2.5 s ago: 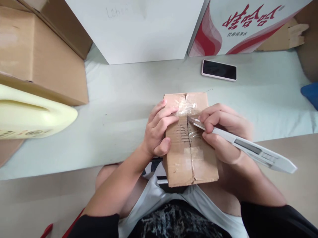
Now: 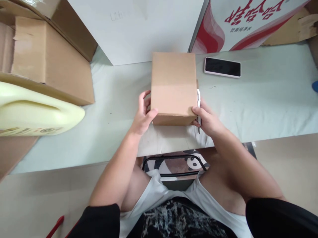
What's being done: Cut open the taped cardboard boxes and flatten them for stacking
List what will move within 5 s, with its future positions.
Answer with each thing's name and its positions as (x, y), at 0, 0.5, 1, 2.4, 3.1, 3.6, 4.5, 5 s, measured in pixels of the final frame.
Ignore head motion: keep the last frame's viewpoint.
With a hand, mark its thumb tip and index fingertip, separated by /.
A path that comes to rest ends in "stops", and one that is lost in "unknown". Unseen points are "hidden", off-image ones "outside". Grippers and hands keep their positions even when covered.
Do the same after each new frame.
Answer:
small taped cardboard box: (174, 87) (168, 83) (170, 80) (161, 110) (173, 124) (153, 88) outside (295, 24)
white utility knife: (199, 106) (200, 103) (211, 100) (227, 100) (216, 98) (206, 108) (191, 125) (191, 125)
left hand: (156, 108)/(150, 92) (128, 99)/(144, 89) (158, 109)/(146, 93) (121, 91)/(132, 93) (144, 103)/(150, 106) (115, 95)/(113, 88) (139, 97)/(142, 96) (147, 95)/(152, 98)
right hand: (190, 107)/(188, 100) (197, 106)/(195, 97) (192, 106)/(207, 88) (229, 101)/(213, 110) (200, 101)/(201, 97) (201, 108)/(199, 104) outside unknown

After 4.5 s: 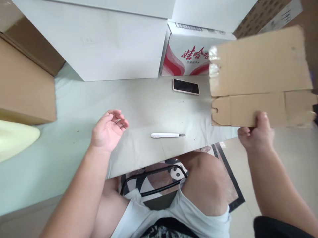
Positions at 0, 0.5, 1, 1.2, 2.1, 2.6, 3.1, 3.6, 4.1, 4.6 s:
small taped cardboard box: (261, 79) (224, 64) stops
cardboard box with tape patch and black marks: (25, 86) (25, 86) (25, 86) (25, 86) outside (87, 136) (101, 138) (79, 126) (96, 125) (106, 115)
left hand: (113, 114)/(116, 113) (122, 112)/(127, 114) (115, 114)/(121, 115) (96, 111)/(101, 113) outside unknown

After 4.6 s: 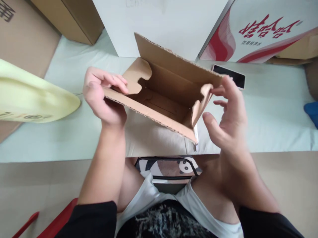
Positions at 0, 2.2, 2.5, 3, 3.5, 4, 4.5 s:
white utility knife: (196, 136) (196, 136) (196, 136) (236, 107) (235, 140) (224, 142) (217, 141)
cardboard box with tape patch and black marks: (161, 93) (168, 86) (171, 87) (174, 86) (180, 85) stops
left hand: (69, 78)/(110, 86) (144, 89)/(135, 82) (164, 109)/(168, 94) (172, 129)/(174, 106) (184, 132)/(182, 109) (186, 130)/(180, 108) (186, 131)/(181, 109)
right hand: (204, 114)/(209, 83) (192, 123)/(185, 108) (206, 108)/(202, 103) (232, 105)/(228, 108) (212, 135)/(217, 137) (209, 131)/(208, 135) (205, 130)/(207, 136)

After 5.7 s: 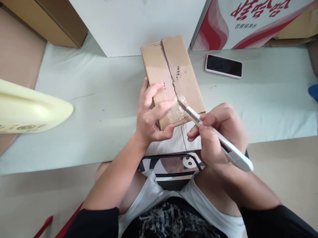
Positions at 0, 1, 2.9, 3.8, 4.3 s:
white utility knife: (216, 137) (229, 143) (248, 155) (253, 155) (257, 156)
cardboard box with tape patch and black marks: (172, 83) (172, 82) (174, 82) (178, 81) (179, 81)
left hand: (176, 135)/(175, 106) (176, 133)/(174, 105) (180, 134)/(159, 89) (176, 131)/(164, 94) (175, 130)/(165, 95)
right hand: (202, 126)/(203, 132) (213, 131)/(215, 138) (226, 142)/(226, 149) unknown

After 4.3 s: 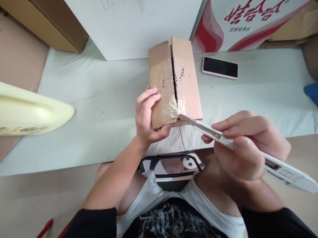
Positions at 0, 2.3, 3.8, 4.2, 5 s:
white utility knife: (246, 152) (254, 139) (219, 119) (209, 123) (205, 112)
cardboard box with tape patch and black marks: (175, 83) (180, 84) (182, 85) stops
left hand: (172, 130)/(161, 97) (168, 134)/(164, 100) (167, 134)/(165, 100) (168, 134)/(167, 100) (171, 135)/(169, 101)
right hand: (226, 138)/(219, 141) (224, 126)/(218, 124) (198, 116)/(184, 104) (191, 116)/(181, 106) (185, 116)/(183, 101)

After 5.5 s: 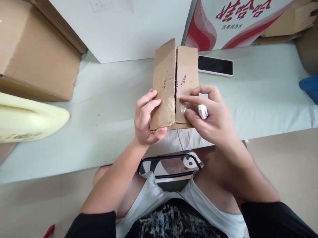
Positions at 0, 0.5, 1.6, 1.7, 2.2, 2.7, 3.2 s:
white utility knife: (203, 112) (197, 114) (192, 121) (191, 121) (192, 119) (185, 118) (184, 115)
left hand: (165, 136)/(161, 102) (165, 135)/(161, 102) (172, 146)/(162, 103) (172, 145)/(162, 102) (173, 143)/(163, 102) (172, 142)/(164, 102) (173, 135)/(163, 103)
right hand: (184, 111)/(178, 101) (183, 113)/(176, 103) (188, 114)/(170, 101) (186, 115)/(170, 104) (189, 113)/(175, 94) (181, 107)/(172, 104) (182, 106)/(176, 107)

